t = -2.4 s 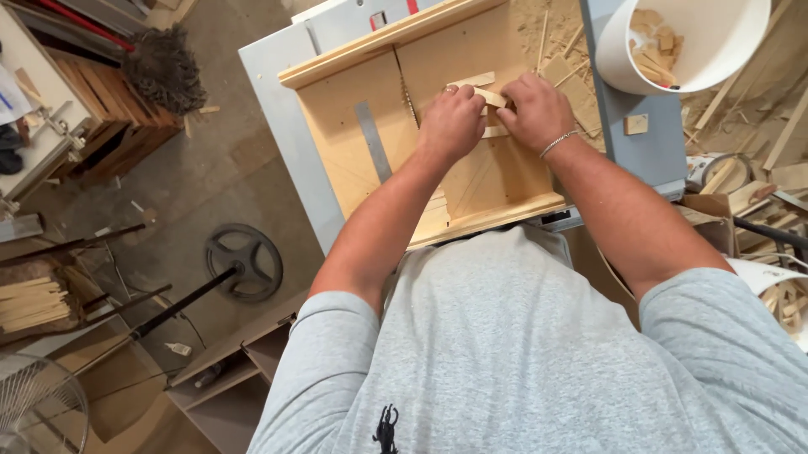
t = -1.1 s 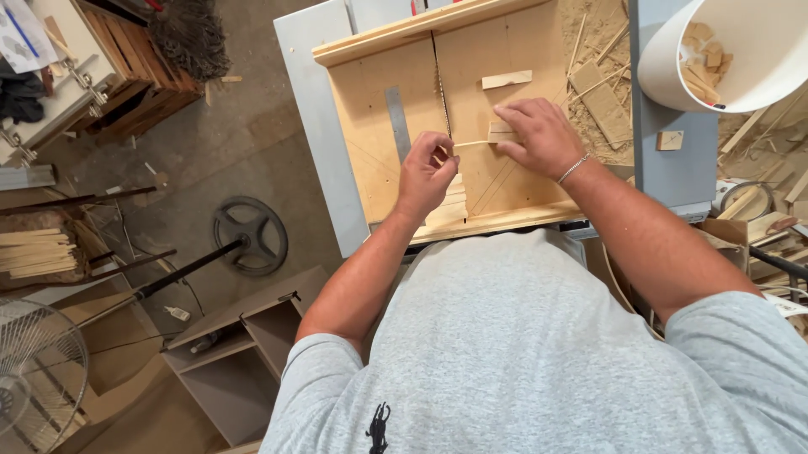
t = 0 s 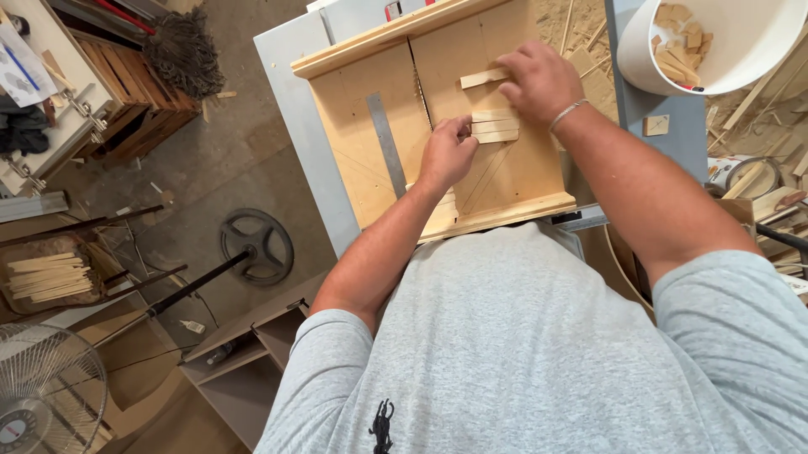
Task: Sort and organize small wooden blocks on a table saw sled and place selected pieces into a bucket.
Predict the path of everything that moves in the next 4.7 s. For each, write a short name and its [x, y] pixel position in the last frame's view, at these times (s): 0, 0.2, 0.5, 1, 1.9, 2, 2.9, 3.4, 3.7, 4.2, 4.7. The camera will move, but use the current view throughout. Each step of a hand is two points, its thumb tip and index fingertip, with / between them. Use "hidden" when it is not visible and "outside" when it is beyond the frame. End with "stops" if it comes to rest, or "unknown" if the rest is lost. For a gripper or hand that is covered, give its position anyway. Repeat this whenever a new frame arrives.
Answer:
small pale wooden block: [485, 77] [477, 80] [485, 90] [487, 105] [496, 103] stops
wooden block with reddish grain: hidden hidden hidden hidden hidden [702, 14] [548, 153] [542, 69] [517, 71] [509, 77] [504, 79]
left hand: [468, 141]/[474, 122] [468, 142]/[469, 121] [462, 149]/[463, 127] [470, 142]/[463, 113] [448, 177]/[451, 169] [443, 179]/[446, 171] [531, 168]/[541, 147] [512, 89]/[501, 74] [492, 73]/[489, 74] [476, 78]/[475, 70] [429, 205]/[432, 205]
right hand: [506, 84]/[499, 63] [485, 83]/[488, 74] [494, 97]/[496, 90] [494, 115]/[491, 96] [704, 45]/[688, 25] [690, 22]/[696, 17] [544, 161]/[541, 156] [558, 134]/[561, 109] [570, 135]/[568, 121] [519, 91]/[523, 77] [525, 81]/[517, 82]

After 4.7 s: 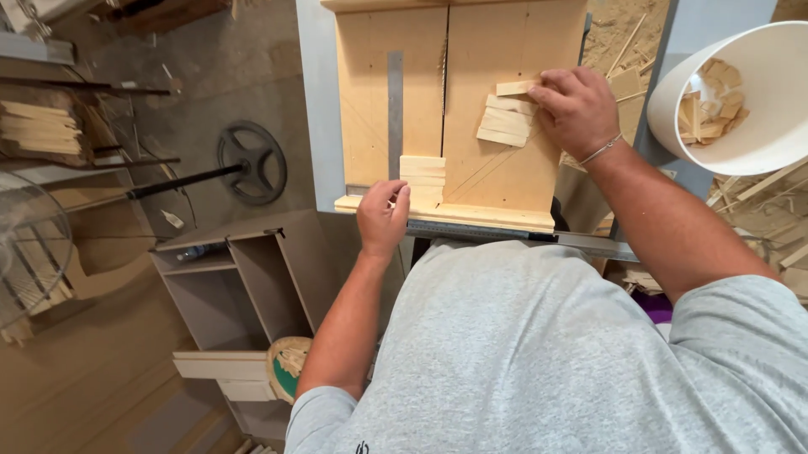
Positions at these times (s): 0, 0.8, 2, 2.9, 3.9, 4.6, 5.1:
red marker with black cap: [688, 140] [688, 140] [685, 108] outside hidden [689, 95] hidden
thin wooden strip: hidden hidden hidden [776, 112] [735, 100] hidden hidden
left hand: [405, 188]/[408, 189] [408, 199]/[413, 201] [415, 203]/[418, 200] [411, 203]/[416, 202] [418, 203]/[421, 201] [394, 211]/[398, 212] [377, 213]/[363, 185]
right hand: [540, 96]/[532, 94] [529, 87]/[523, 84] [681, 137]/[681, 92] [779, 64]/[758, 72] [762, 45]/[781, 69] [707, 84]/[736, 97] [464, 248]/[465, 208]

